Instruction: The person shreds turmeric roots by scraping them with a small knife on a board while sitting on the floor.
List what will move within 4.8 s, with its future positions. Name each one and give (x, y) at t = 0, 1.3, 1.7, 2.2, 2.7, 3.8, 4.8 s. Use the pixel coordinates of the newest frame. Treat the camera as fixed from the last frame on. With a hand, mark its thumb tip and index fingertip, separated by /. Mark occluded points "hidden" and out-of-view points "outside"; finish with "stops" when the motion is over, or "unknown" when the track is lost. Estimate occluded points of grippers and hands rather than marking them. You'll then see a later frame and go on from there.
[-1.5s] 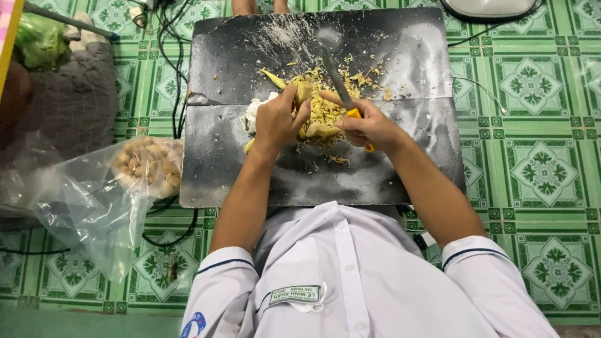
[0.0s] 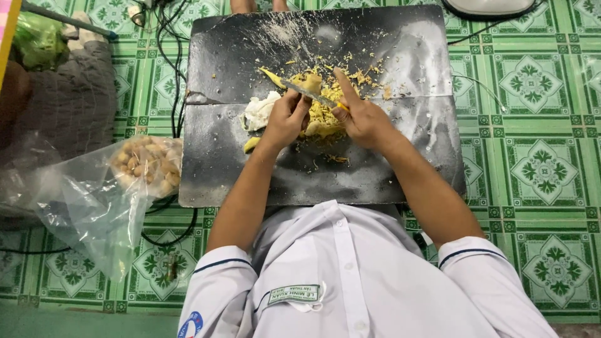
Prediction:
small knife with yellow handle: (324, 100) (327, 95) (325, 99) (336, 91) (330, 100) (339, 93) (331, 103)
left hand: (307, 96)/(313, 103) (301, 92)/(310, 100) (302, 93)/(312, 102) (309, 96)/(318, 90) (306, 96)/(319, 95) (306, 94)/(317, 101) (306, 92)/(303, 108)
right hand: (335, 107)/(338, 68) (334, 104)/(343, 67) (331, 108)/(340, 68) (339, 96)/(350, 60) (332, 106)/(340, 65) (341, 100)/(348, 63) (336, 108)/(334, 77)

